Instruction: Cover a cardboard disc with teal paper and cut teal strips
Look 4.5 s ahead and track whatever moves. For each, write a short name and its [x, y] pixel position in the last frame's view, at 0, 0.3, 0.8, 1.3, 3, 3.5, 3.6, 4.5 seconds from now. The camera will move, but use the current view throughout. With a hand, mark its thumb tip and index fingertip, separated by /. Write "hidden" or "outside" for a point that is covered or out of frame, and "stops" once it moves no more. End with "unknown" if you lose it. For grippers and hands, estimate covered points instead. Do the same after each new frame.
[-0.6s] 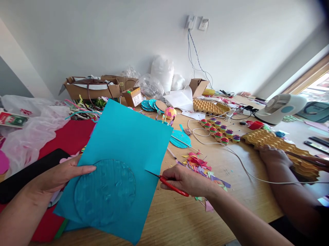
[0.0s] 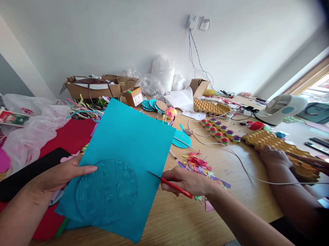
teal paper sheet with attached disc: [118, 172] [118, 171] [110, 164] [110, 169] hidden [115, 171] stops
red-handled scissors: [169, 183] [169, 182] [187, 183] [174, 176] [162, 175] [163, 176] stops
left hand: [99, 165]/[105, 152] [100, 166]/[106, 152] [92, 161]/[98, 151] [93, 163]/[101, 151] unknown
right hand: [161, 187]/[170, 193] [161, 186]/[170, 194] [178, 186]/[185, 194] [166, 181]/[173, 187] [157, 177]/[167, 182] [158, 180]/[166, 184] stops

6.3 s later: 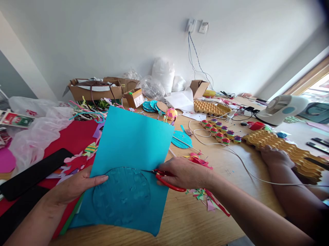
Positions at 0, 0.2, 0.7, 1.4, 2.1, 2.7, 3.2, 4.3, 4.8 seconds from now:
right hand: [158, 179]/[166, 180] [160, 178]/[167, 181] [160, 179]/[166, 180] [158, 180]/[164, 180] [159, 177]/[166, 180] [159, 181]/[166, 180] [155, 182]/[164, 181] [155, 183]/[163, 181] [154, 184]/[159, 181]

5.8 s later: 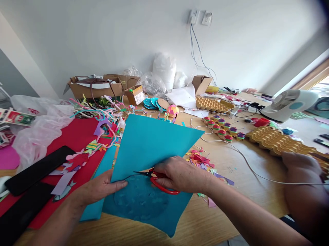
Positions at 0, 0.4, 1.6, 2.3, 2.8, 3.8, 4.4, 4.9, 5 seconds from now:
teal paper sheet with attached disc: [144, 179] [146, 184] [149, 196] [153, 201] [153, 201] [154, 202] [138, 198] [132, 175] [133, 172]
red-handled scissors: [156, 178] [156, 180] [153, 179] [152, 177] [151, 176] [151, 172] [183, 173] [173, 203] [174, 204]
left hand: [128, 182]/[137, 170] [131, 184]/[141, 174] [136, 184]/[145, 168] [138, 183]/[147, 166] [139, 184]/[147, 170] [141, 183]/[150, 179] [119, 175]/[129, 164] [112, 156]/[116, 155] [114, 156]/[117, 157]
right hand: [154, 182]/[162, 181] [152, 184]/[160, 181] [150, 183]/[158, 181] [150, 182]/[157, 178] [147, 181]/[156, 178] [146, 179]/[156, 177] [174, 173]/[179, 181] [185, 216]/[181, 209] [182, 208]/[180, 207]

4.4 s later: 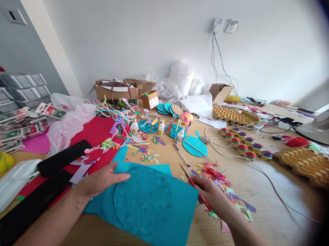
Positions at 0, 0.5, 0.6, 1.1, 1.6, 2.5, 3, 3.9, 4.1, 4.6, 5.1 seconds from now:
teal paper sheet with attached disc: [147, 202] [143, 177] [143, 174] [164, 172] [173, 153] [162, 170] [162, 173] [162, 171] stops
red-handled scissors: [195, 186] [181, 217] [182, 217] [187, 221] stops
left hand: [131, 176]/[140, 166] [127, 156]/[130, 155] [128, 156]/[130, 157] [148, 172]/[164, 164] [155, 187]/[171, 178] [155, 146]/[151, 124] [146, 138]/[145, 119] [149, 148]/[149, 135] [157, 157]/[157, 142] [157, 153]/[158, 147] [158, 160]/[152, 142]
right hand: [185, 184]/[189, 194] [193, 235]/[189, 226] [191, 224]/[188, 223] [196, 193]/[175, 174] [181, 166]/[178, 158] [176, 182]/[169, 169] [175, 183]/[168, 172] [179, 182]/[171, 170] [180, 182]/[171, 167] [179, 186]/[170, 169] [178, 186]/[169, 172]

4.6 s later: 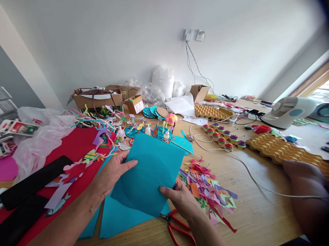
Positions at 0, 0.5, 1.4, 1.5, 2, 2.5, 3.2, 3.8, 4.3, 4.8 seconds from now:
teal paper sheet with attached disc: [148, 174] [148, 175] [141, 166] [139, 166] [139, 173] [138, 168] [138, 169] [129, 163] [126, 160] [126, 160]
left hand: [139, 159]/[142, 152] [141, 166]/[135, 148] [134, 167]/[133, 153] [133, 166]/[130, 152] [131, 171]/[124, 155] [134, 169]/[129, 158] [134, 170]/[132, 162] [130, 166]/[128, 157] [124, 162]/[118, 150] [125, 164]/[118, 152]
right hand: [162, 190]/[154, 174] [162, 190]/[154, 176] [164, 165]/[161, 151] [161, 161]/[166, 145] [161, 156]/[159, 157] [133, 194]/[132, 167] [126, 195]/[128, 163] [135, 184]/[139, 156] [139, 198]/[141, 168] [146, 180]/[149, 156]

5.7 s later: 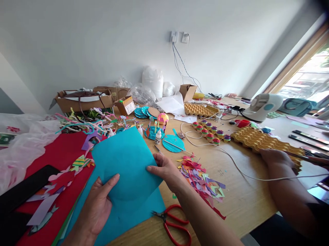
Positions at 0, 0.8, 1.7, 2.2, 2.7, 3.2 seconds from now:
teal paper sheet with attached disc: [127, 164] [135, 170] [134, 175] [135, 175] [134, 181] [129, 187]
left hand: [117, 172]/[112, 161] [114, 166]/[114, 169] [123, 166]/[116, 151] [119, 163]/[115, 152] [110, 160]/[101, 144] [135, 195]/[142, 172]
right hand: [147, 168]/[146, 158] [154, 174]/[150, 166] [151, 183]/[147, 173] [153, 182]/[148, 171] [153, 183]/[149, 175] [150, 187]/[144, 174]

